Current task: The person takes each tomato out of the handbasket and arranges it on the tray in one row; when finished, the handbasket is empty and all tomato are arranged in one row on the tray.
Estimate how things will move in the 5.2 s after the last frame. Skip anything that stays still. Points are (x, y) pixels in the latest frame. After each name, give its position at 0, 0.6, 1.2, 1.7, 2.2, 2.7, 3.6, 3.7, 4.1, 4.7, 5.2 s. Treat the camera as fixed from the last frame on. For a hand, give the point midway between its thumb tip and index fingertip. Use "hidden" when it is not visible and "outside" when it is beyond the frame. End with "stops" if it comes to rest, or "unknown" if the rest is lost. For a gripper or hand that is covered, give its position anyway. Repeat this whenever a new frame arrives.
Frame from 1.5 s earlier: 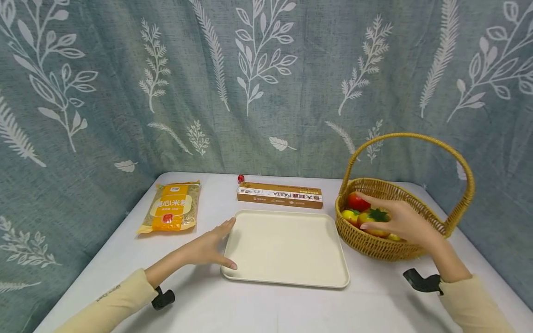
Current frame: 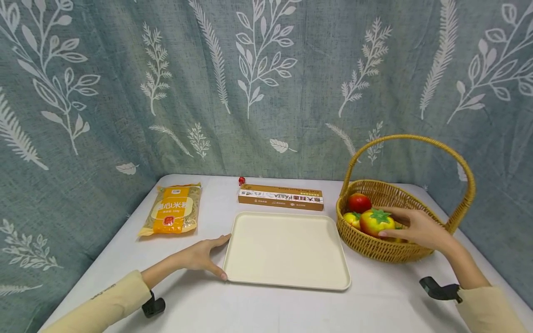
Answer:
yellow-red tomato with green top: (377, 223) (376, 217) (361, 215) (342, 213) (324, 211) (301, 213) (256, 224) (252, 227) (248, 226) (246, 231) (246, 234)
right hand: (381, 218) (380, 214) (366, 212) (347, 210) (330, 209) (308, 211) (263, 220) (259, 222) (255, 222) (251, 226) (253, 229)

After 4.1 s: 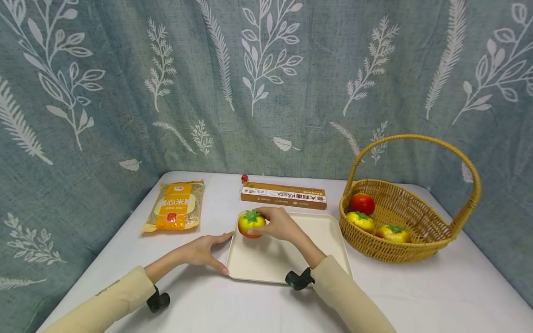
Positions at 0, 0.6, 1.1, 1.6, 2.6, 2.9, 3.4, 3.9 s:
yellow-red tomato with green top: (252, 224) (249, 229) (249, 232) stops
right hand: (258, 220) (254, 224) (256, 227) (257, 229) (264, 224) (272, 222) (286, 222) (304, 219)

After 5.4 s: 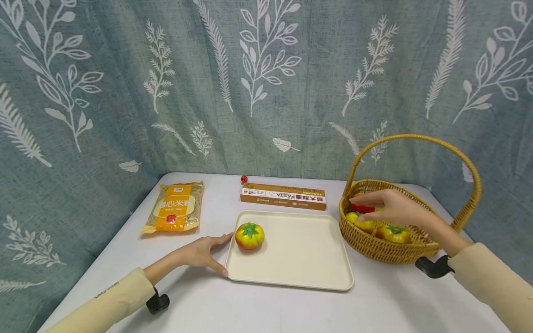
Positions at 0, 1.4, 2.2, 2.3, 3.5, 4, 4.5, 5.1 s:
yellow-red tomato with green top: (360, 223) (360, 222) (359, 222) (359, 222) (368, 217) (369, 211) (370, 210) (362, 213)
right hand: (358, 209) (367, 215) (365, 216) (364, 216) (373, 210) (375, 205) (376, 205) (369, 210)

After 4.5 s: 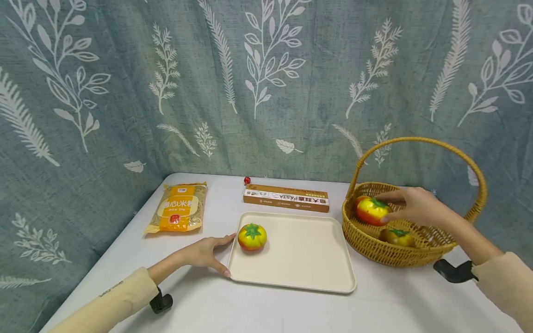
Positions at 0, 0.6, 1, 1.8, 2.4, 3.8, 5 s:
yellow-red tomato with green top: (373, 212) (365, 215) (355, 214) (327, 206) (308, 208) (285, 233) (280, 236)
right hand: (379, 207) (372, 213) (362, 213) (336, 206) (317, 206) (293, 229) (289, 229)

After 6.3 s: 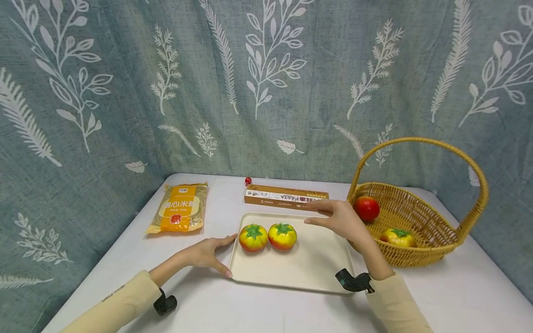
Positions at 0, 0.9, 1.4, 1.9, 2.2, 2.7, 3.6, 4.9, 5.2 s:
right hand: (310, 212) (351, 192) (366, 184) (368, 180) (366, 181) (368, 188) unknown

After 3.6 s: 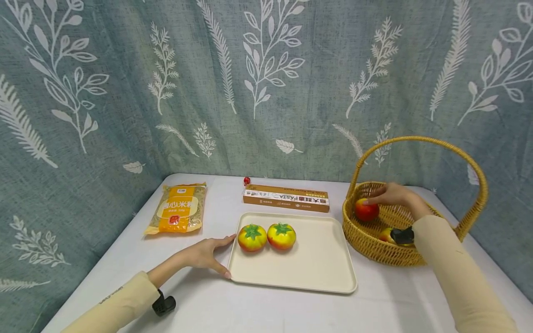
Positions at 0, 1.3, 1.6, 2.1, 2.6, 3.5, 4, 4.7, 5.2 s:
yellow-red tomato with green top: hidden (369, 212) (370, 211) (372, 209) (370, 210) (344, 216) (330, 217) (315, 228) (311, 239)

